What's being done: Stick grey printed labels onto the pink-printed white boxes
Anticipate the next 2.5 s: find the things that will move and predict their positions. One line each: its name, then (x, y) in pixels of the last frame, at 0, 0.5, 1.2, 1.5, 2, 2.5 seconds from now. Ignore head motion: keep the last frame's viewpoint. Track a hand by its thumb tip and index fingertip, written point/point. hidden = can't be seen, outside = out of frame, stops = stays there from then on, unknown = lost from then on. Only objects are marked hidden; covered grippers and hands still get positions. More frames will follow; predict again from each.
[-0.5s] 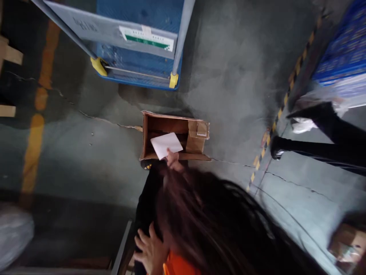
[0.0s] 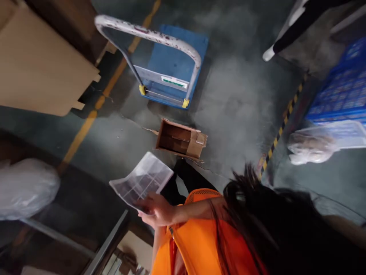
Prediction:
stack of grey printed label sheets: (142, 182) outside outside outside outside outside
right hand: (138, 216)/(130, 208) outside/(116, 264) outside outside outside outside

